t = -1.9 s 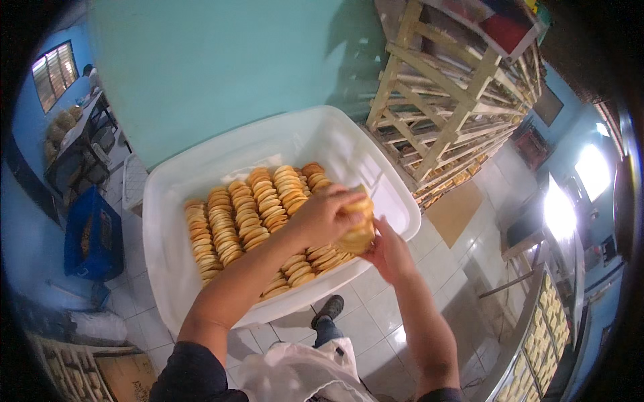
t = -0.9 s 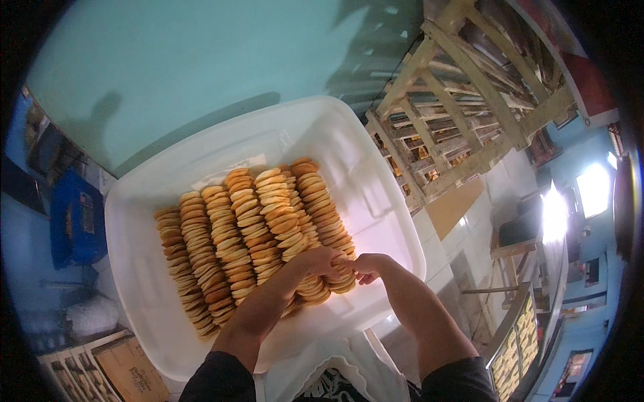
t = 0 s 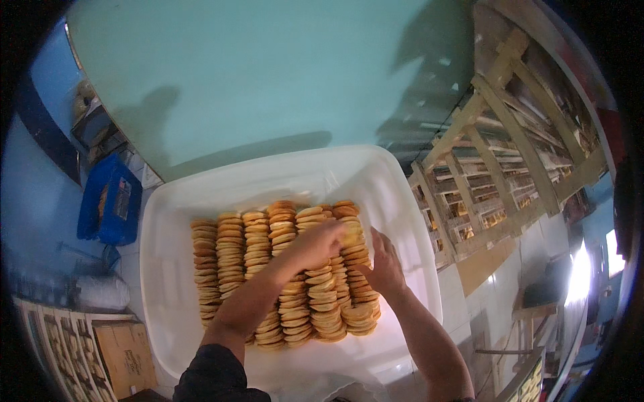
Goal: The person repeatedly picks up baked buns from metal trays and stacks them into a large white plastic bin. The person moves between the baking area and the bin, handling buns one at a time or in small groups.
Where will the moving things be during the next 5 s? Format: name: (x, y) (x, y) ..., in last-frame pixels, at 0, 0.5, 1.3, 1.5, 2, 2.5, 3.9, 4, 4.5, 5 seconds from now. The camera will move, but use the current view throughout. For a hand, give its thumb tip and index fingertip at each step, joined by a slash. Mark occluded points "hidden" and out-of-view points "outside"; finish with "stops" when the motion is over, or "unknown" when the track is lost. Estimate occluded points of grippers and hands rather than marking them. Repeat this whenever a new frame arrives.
stack of golden buns: (350, 233) (333, 205) (314, 210) (312, 211) (312, 211) hidden hidden hidden hidden hidden
left hand: (342, 246)/(348, 228) (317, 223)/(312, 210) (310, 218)/(303, 205) (313, 226)/(305, 205) (316, 261)/(317, 240) outside outside outside outside outside
right hand: (360, 264)/(369, 234) (348, 210)/(346, 194) (330, 216)/(330, 204) (340, 206)/(343, 196) (427, 401)/(426, 399) outside outside outside outside unknown

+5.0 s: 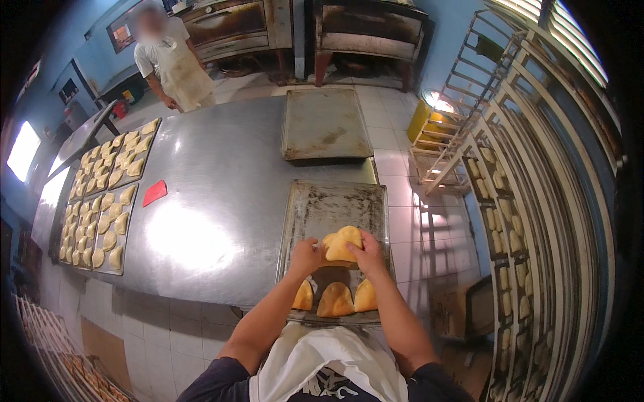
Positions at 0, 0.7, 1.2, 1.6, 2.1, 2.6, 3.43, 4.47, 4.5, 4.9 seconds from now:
stack of golden buns: (342, 246) (337, 247) (337, 247) (337, 247) (337, 247) (333, 245) (341, 241) (292, 394) (295, 400) outside
left hand: (328, 248)/(315, 239) (310, 288)/(300, 279) (319, 283)/(314, 272) (339, 295)/(329, 285) (338, 300)/(325, 288) (312, 233)/(309, 226) (338, 221)/(340, 224) (279, 394)/(284, 377) (282, 401)/(285, 384) outside
right hand: (346, 245)/(352, 233) (315, 318)/(317, 295) (334, 306)/(341, 281) (365, 300)/(384, 285) (362, 292)/(380, 279) (379, 293)/(372, 286) (342, 230)/(345, 228) (291, 395)/(285, 377) (290, 401)/(285, 385) outside

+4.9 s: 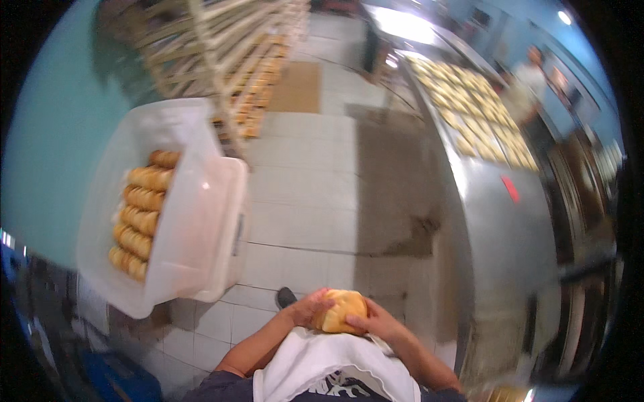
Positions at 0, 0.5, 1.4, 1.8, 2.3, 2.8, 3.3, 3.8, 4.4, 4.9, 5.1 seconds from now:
stack of golden buns: (341, 312) (180, 185) (199, 171) (200, 171) (193, 165) hidden hidden hidden hidden hidden hidden
stained metal baking tray: (498, 357) (498, 357) (498, 357) (498, 357) (498, 357) (498, 357) (496, 345) (528, 341) (558, 318) (559, 305) (559, 305)
left hand: (335, 301)/(343, 295) (169, 175)/(184, 165) (186, 156)/(189, 165) (189, 160)/(190, 168) (182, 150)/(181, 157) (175, 151)/(176, 143) (344, 267)/(347, 254) (360, 248)/(357, 242) (394, 269)/(388, 261) (360, 302)/(354, 288) (355, 292)/(350, 278)
right hand: (349, 313)/(345, 304) (221, 196)/(219, 160) (206, 166)/(215, 167) (205, 170)/(216, 170) (226, 123)/(226, 119) (383, 343)/(381, 343) (453, 361)/(451, 356) (475, 373)/(479, 368) (529, 336)/(529, 333) (482, 302)/(478, 301) (453, 274)/(449, 275)

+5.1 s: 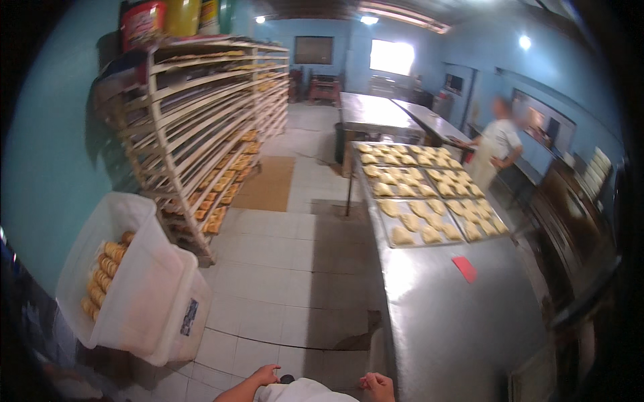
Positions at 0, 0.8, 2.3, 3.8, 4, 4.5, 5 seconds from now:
stack of golden buns: hidden hidden hidden (285, 150) (284, 150) (284, 152) (256, 135)
metal baking tray of buns: hidden hidden (251, 146) (281, 141) (280, 142) (282, 143) (237, 129)
dark metal baking tray of buns: (209, 216) (209, 216) hidden (217, 212) (214, 200) (219, 174) (216, 152)
left hand: (281, 383)/(279, 370) (242, 298)/(237, 303) (212, 192)/(210, 198) (219, 222)/(220, 225) (227, 211)/(227, 212) (230, 190)/(231, 191) (200, 177)/(202, 177)
right hand: (365, 376)/(362, 377) (347, 304)/(352, 303) (258, 156)/(261, 158) (294, 134)/(294, 138) (292, 132)/(293, 135) (284, 138)/(290, 143) (218, 133)/(224, 136)

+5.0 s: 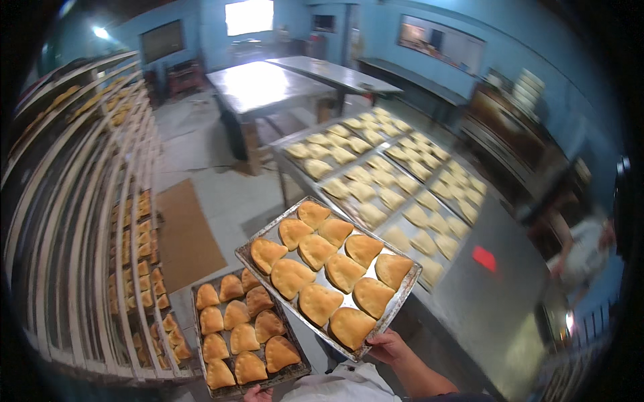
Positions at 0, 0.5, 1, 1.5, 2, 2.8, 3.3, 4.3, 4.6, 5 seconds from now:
stack of golden buns: (294, 232) (342, 214) (386, 287) (403, 267) (403, 267) (384, 249) (399, 242) (408, 233) stops
metal baking tray of buns: (327, 274) (310, 263) (355, 311) (362, 267) stops
dark metal baking tray of buns: (245, 330) (204, 219) (296, 228) (314, 193) stops
left hand: (255, 384)/(256, 379) (155, 271)/(164, 266) (248, 246)/(250, 247) (287, 262)/(283, 265) (381, 242)/(380, 236) (389, 249)/(388, 247) (394, 247)/(396, 239) (399, 234)/(392, 235) (365, 241)/(365, 232) (375, 227)/(372, 227)
right hand: (371, 341)/(359, 325) (258, 356)/(272, 339) (297, 339)/(314, 335) (315, 305)/(315, 306) (372, 288)/(377, 290) (392, 268)/(402, 271) (401, 261)/(417, 265) (406, 247)/(415, 253) (385, 266)/(398, 266) (385, 269)/(394, 269)

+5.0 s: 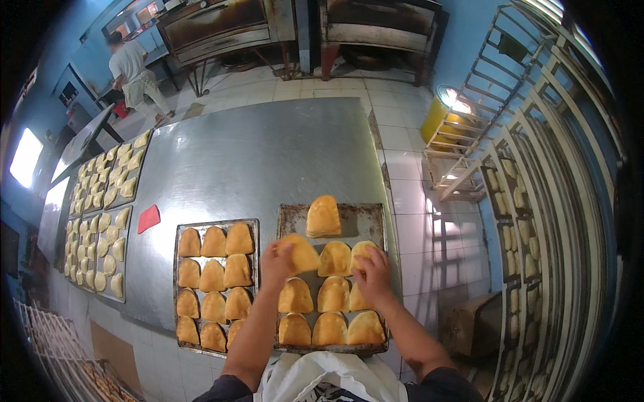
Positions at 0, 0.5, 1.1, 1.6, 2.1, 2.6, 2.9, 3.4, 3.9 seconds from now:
stack of golden buns: (323, 216) (323, 216) (319, 218) (319, 215) (314, 256) outside hidden hidden hidden
left hand: (290, 245)/(287, 243) (331, 249)/(318, 247) (302, 210)/(304, 207) (313, 194)/(320, 201) (281, 235)/(304, 236) outside unknown
right hand: (353, 270)/(359, 255) (355, 261)/(372, 244) (389, 236)/(392, 226) (319, 205)/(334, 192) (325, 253)/(312, 240) outside outside unknown

